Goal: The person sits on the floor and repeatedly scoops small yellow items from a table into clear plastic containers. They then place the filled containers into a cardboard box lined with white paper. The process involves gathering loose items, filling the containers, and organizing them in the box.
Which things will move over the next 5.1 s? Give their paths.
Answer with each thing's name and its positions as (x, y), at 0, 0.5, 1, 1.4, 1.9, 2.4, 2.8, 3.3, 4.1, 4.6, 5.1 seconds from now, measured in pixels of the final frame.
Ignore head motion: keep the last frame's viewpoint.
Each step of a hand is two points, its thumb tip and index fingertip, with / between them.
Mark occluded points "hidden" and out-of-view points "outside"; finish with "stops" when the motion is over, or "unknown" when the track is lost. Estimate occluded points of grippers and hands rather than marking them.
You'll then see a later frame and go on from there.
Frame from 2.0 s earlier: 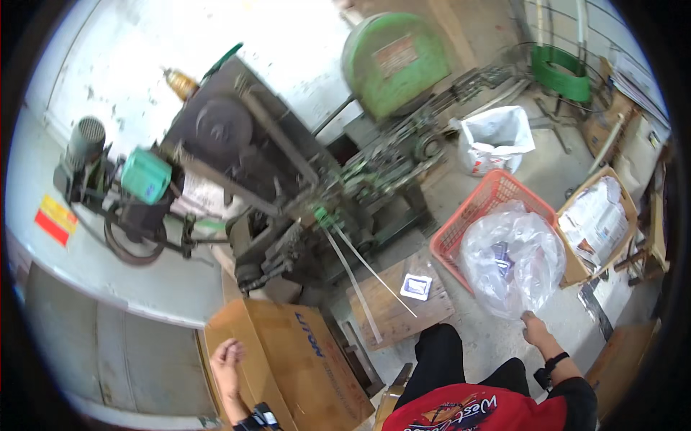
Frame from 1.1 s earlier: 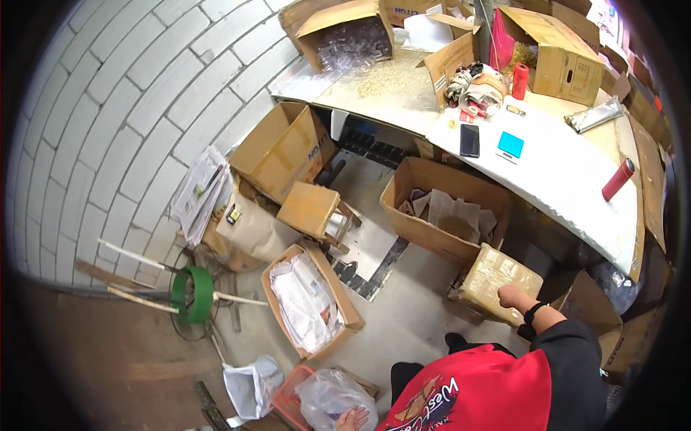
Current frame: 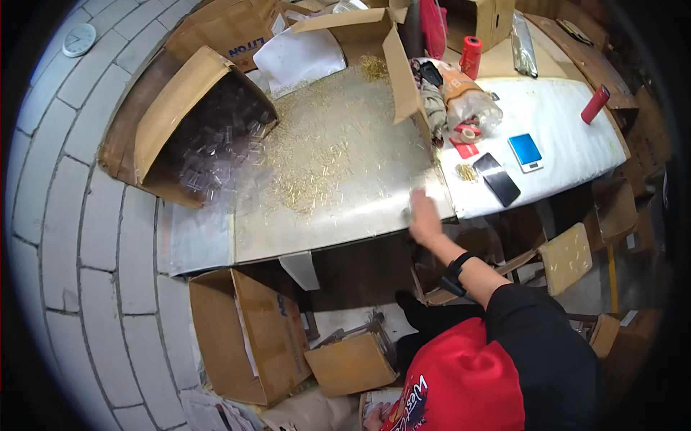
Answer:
cardboard box of clear plastic containers: (205, 129) (205, 129) (205, 129) (205, 129) (205, 129) (198, 152) (201, 145) stops
clear plastic container: hidden hidden (243, 235) (243, 235) (243, 235) (243, 235) (243, 235) (249, 232) (292, 296) (324, 292) (323, 292)
pile of small gold metal pins: (310, 178) (310, 178) (310, 178) (310, 178) (310, 178) (310, 178) (310, 178) (309, 180) (301, 190) (287, 194) (278, 212)
left hand: (369, 406)/(371, 402) (314, 376)/(318, 375) (244, 299)/(250, 298) (234, 273)/(241, 273) (180, 222)/(168, 225) (162, 184)/(163, 186) (217, 231)/(217, 233) (241, 229)/(239, 231) (279, 291)/(289, 288) (308, 277)/(323, 276) (308, 278)/(323, 276)
right hand: (408, 212)/(415, 192) (406, 181)/(418, 162) (392, 152)/(402, 135) (402, 183)/(417, 172) (366, 203)/(378, 184) (367, 194)/(374, 177) (361, 198)/(367, 177) (312, 215)/(311, 196) (329, 228)/(338, 209) (301, 234)/(301, 215) (291, 250)/(292, 237)

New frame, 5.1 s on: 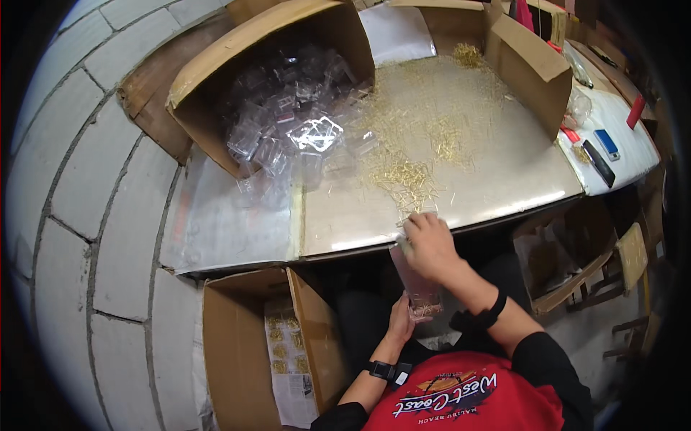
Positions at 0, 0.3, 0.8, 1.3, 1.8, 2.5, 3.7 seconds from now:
clear plastic container: (425, 310) (427, 311) (428, 311) (429, 309) (426, 310) (427, 311) (417, 327)
pile of small gold metal pins: (408, 172) (410, 156) (404, 173) (408, 174) (406, 178) (410, 174) (410, 174)
left hand: (406, 291)/(422, 289) (408, 290)/(425, 289) (409, 290)/(425, 290) (408, 290)/(424, 288) (406, 292)/(422, 291) (408, 291)/(422, 290) (403, 306)/(418, 311)
right hand: (405, 241)/(406, 222) (414, 214)/(413, 194) (421, 264)/(420, 240) (445, 227)/(434, 207) (444, 254)/(425, 240) (449, 244)/(432, 232) (447, 309)/(435, 298)

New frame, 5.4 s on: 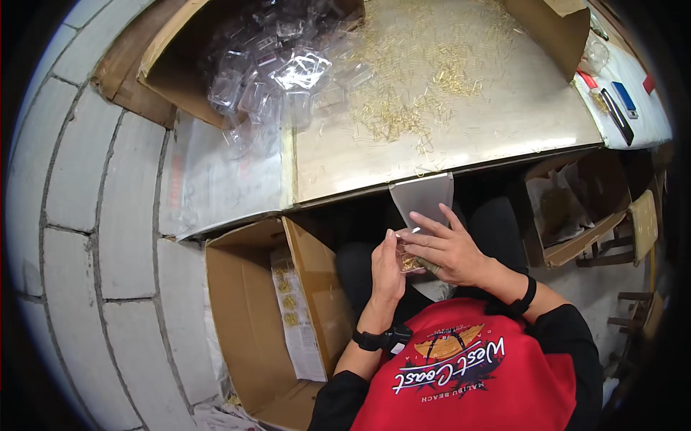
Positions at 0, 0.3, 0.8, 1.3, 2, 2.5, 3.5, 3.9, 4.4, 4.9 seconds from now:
clear plastic container: (411, 256) (420, 253) (416, 257) (409, 247) (410, 261) (435, 254) (416, 248) (416, 240) (417, 248) (417, 249)
left hand: (387, 231)/(411, 230) (394, 231)/(420, 231) (391, 232)/(416, 232) (392, 231)/(403, 224) (396, 243)/(410, 245) (414, 234)/(430, 235) (395, 234)/(411, 228) (389, 239)/(407, 219) (398, 239)/(410, 231) (394, 238)/(410, 231)
right hand: (428, 260)/(409, 246) (422, 238)/(415, 224) (415, 239)/(411, 233) (433, 261)/(413, 235) (396, 186)/(394, 155) (464, 227)/(446, 210) (433, 237)/(434, 220) (439, 218)/(431, 209) (434, 224)/(431, 227) (431, 243)/(430, 226)

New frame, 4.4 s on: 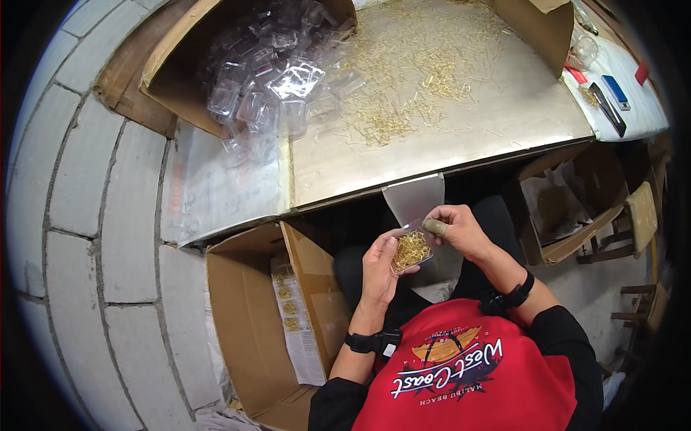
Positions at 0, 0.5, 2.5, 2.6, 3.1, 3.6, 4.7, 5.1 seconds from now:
clear plastic container: (411, 248) (411, 249) (431, 256) (431, 256) (423, 268) (374, 259) (344, 334) (344, 340)
left hand: (393, 239)/(404, 232) (389, 239)/(404, 231) (413, 237)/(427, 237) (414, 238)/(427, 238) (407, 248)/(424, 255) (344, 235)/(365, 241) (336, 337)/(334, 335) (330, 343)/(330, 340)
right hand: (427, 224)/(424, 227) (425, 243)/(423, 226) (497, 149)/(505, 129) (465, 163)/(468, 141) (465, 237)/(460, 225) (438, 234)/(431, 215) (429, 226)/(423, 215) (433, 223)/(425, 213)

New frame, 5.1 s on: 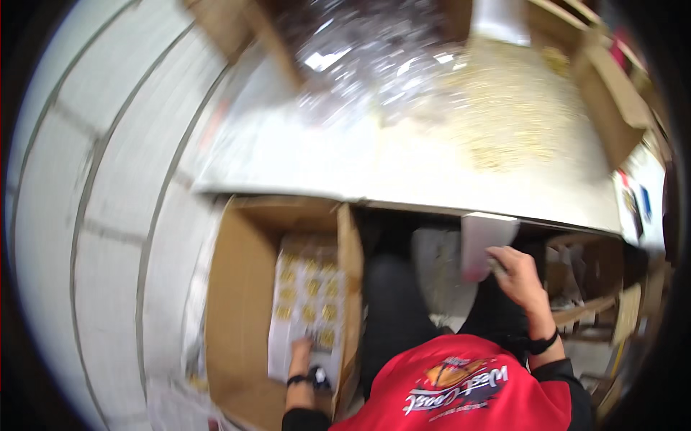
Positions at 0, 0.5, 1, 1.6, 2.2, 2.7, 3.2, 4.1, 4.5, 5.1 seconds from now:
clear plastic container: hidden hidden (413, 104) (498, 208) (420, 263) (464, 289) (461, 289) (458, 301) (465, 289) (466, 288)
pile of small gold metal pins: (507, 129) (516, 131) (517, 138) (531, 143) (518, 136) (524, 135) (541, 130) stops
left hand: (311, 336)/(310, 333) (372, 192)/(358, 176) (420, 125)/(421, 115) (490, 225)/(500, 201) (419, 260)/(419, 248) (451, 264)/(462, 267) (451, 263)/(462, 269) (447, 275)/(459, 283) (463, 269)/(469, 271) (456, 258)/(471, 266)
right hand: (497, 263)/(495, 251) (500, 170)/(502, 147) (511, 188)/(511, 164) (510, 200)/(507, 195) (502, 159)/(510, 143) (479, 183)/(482, 161) (481, 209)/(486, 184) (477, 299)/(469, 287) (483, 276)/(477, 266) (475, 294)/(477, 275)

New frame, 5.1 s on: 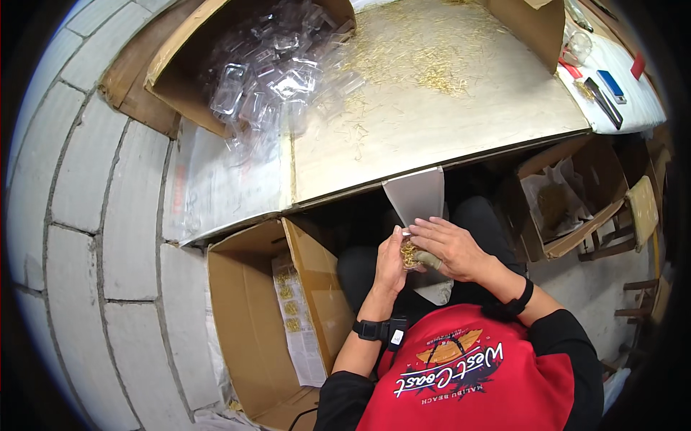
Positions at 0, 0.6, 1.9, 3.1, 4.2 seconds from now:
clear plastic container: (413, 252) (429, 259) (419, 249) (408, 247) (428, 232)
left hand: (394, 227)/(416, 229) (405, 231)/(429, 239) (415, 242)/(416, 233) (407, 240)/(408, 232) (411, 216)/(426, 214)
right hand: (422, 255)/(414, 236) (421, 237)/(417, 234) (432, 236)/(430, 223) (428, 249)/(428, 243) (452, 244)/(452, 237)

